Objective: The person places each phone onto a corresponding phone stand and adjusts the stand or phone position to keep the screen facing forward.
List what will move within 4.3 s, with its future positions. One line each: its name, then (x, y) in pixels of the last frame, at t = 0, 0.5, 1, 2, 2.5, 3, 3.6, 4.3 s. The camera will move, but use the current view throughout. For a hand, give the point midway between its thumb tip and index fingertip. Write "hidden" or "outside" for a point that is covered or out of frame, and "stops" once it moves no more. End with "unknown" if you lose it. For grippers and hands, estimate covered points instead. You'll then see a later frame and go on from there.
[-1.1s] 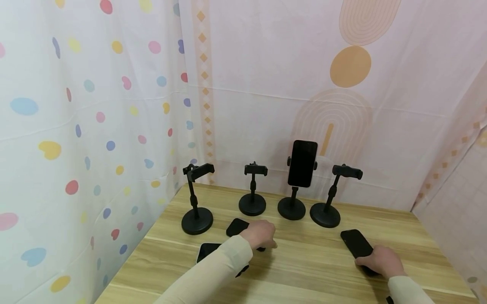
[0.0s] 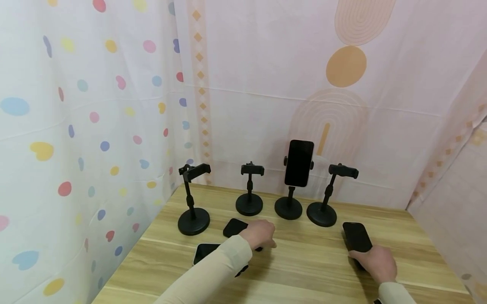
black smartphone: (358, 243) (353, 238) (349, 235) (355, 224) (355, 221) (355, 218) (355, 213) (354, 205)
left hand: (260, 242) (260, 243) (260, 243) (268, 236) (276, 226) (287, 214) (296, 205) (305, 193)
right hand: (345, 256) (336, 252) (332, 249) (340, 234) (339, 230) (338, 226) (337, 221) (336, 212)

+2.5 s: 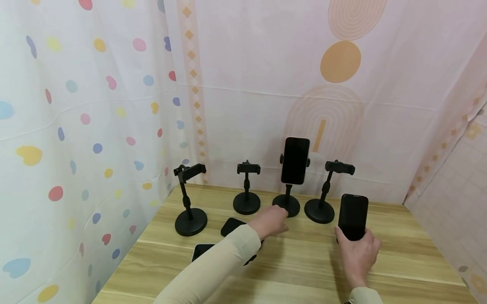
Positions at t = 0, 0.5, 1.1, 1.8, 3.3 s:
black smartphone: (352, 218) (352, 214) (353, 209) (351, 202) (351, 182)
left hand: (274, 224) (284, 213) (293, 204) (302, 191) (316, 170)
right hand: (336, 228) (335, 223) (334, 218) (333, 210) (334, 190)

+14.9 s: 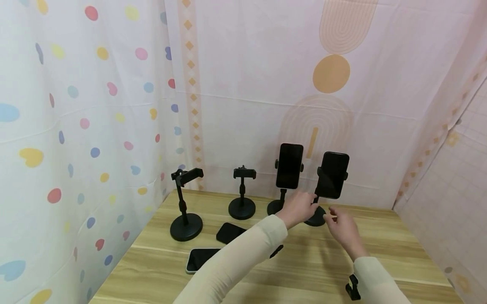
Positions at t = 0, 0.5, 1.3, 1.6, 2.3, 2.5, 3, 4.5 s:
left hand: (305, 201) (292, 216) (271, 232) (264, 240) (242, 251) (235, 250) (221, 248) (217, 222)
right hand: (315, 211) (310, 220) (305, 236) (302, 245) (294, 261) (293, 263) (290, 265) (287, 265)

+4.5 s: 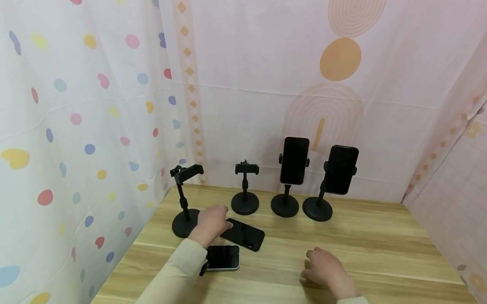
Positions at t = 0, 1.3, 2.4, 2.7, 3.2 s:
left hand: (219, 219) (226, 183) (235, 170) stops

